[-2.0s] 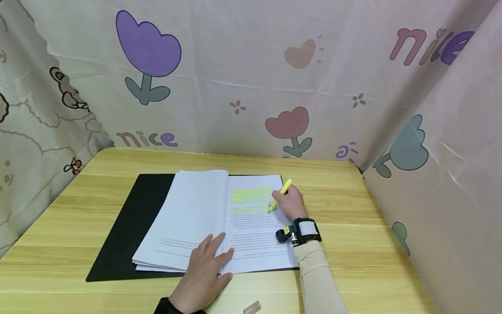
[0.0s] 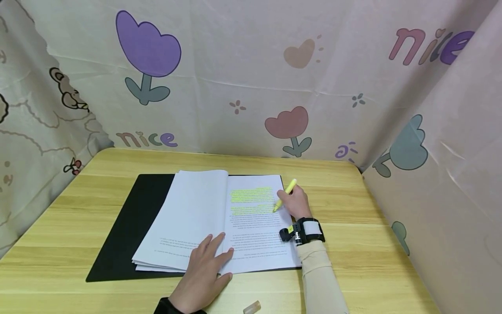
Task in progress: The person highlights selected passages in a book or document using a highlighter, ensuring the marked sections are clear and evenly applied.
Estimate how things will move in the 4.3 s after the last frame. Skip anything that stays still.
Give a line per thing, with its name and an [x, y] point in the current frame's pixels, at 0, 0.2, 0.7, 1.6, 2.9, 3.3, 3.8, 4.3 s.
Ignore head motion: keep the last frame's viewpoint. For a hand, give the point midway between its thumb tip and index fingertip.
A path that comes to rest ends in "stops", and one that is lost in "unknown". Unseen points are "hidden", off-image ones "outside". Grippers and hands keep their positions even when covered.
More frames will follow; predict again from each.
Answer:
yellow highlighter: [285, 195] [285, 195] [287, 196] [272, 196] [274, 188] [265, 193] [257, 199] [251, 203]
right hand: [277, 195] [278, 195] [279, 195] [265, 196] [266, 188] [259, 194] [250, 199] [244, 204]

